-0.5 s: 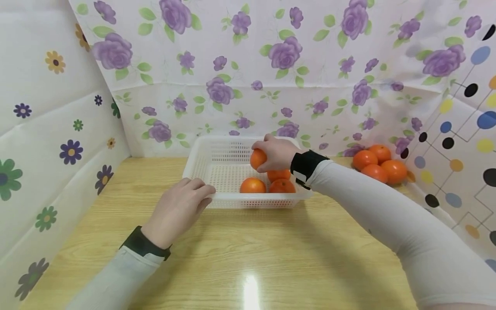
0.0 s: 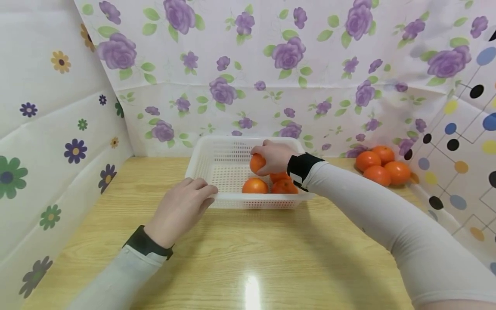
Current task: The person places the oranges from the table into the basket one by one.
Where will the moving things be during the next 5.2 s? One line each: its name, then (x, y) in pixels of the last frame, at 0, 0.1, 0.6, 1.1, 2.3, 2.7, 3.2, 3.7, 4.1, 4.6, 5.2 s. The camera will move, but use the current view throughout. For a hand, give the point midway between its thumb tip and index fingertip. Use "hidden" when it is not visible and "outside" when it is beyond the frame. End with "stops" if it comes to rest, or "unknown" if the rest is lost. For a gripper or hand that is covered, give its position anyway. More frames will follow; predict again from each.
right hand: (252, 164) (251, 164) (249, 170) (249, 175) (252, 170) (264, 160) (280, 155) (301, 150) (314, 151) (329, 156) (354, 164)

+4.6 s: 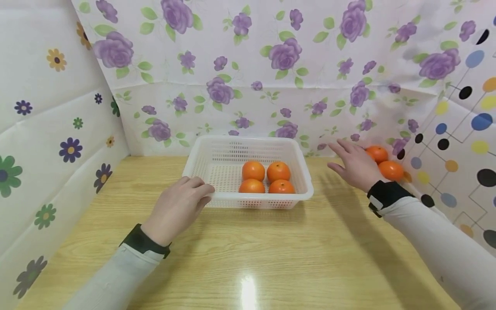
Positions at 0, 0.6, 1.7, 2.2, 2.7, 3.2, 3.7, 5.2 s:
orange: (371, 174) (371, 174) (371, 174) (370, 174) (369, 174) (369, 174) (368, 174) (341, 165)
right hand: (325, 155) (349, 163) (353, 173) (353, 175) (354, 174) (354, 173) (354, 173) (330, 166)

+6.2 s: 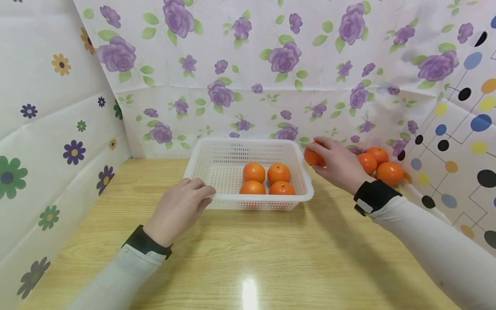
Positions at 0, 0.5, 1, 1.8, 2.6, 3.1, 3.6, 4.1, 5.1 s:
orange: (316, 155) (300, 152) (280, 152) (252, 166) (232, 177) (229, 183) (229, 186) stops
right hand: (306, 158) (291, 156) (272, 157) (244, 168) (224, 178) (221, 183) (220, 187) stops

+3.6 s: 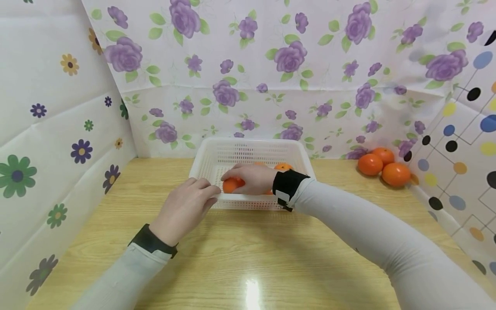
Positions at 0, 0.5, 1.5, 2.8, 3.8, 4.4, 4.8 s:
right hand: (225, 186) (225, 189) (225, 188) (253, 166) (302, 152) (320, 154) (330, 156)

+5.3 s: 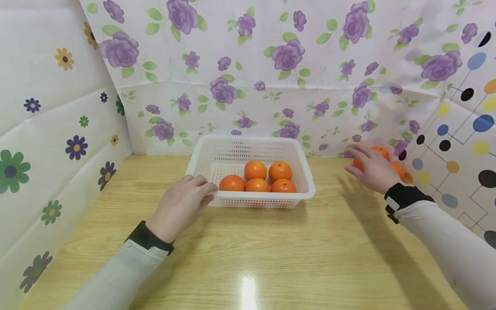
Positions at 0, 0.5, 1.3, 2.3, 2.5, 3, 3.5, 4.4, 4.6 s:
orange: (394, 171) (394, 171) (394, 171) (390, 172) (389, 172) (388, 172) (388, 173) (386, 176) (384, 175)
right hand: (341, 160) (352, 162) (372, 166) (375, 169) (374, 168) (377, 168) (377, 165) (376, 167) (376, 170)

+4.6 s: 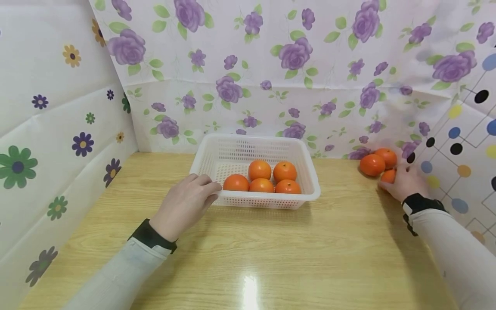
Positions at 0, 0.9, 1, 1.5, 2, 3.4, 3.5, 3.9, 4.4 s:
orange: (392, 178) (383, 176) (380, 174) (364, 171) (345, 162) (298, 153) (293, 152) (274, 152) (257, 152)
right hand: (384, 173) (373, 171) (369, 171) (353, 168) (336, 160) (288, 152) (283, 151) (265, 151) (248, 151)

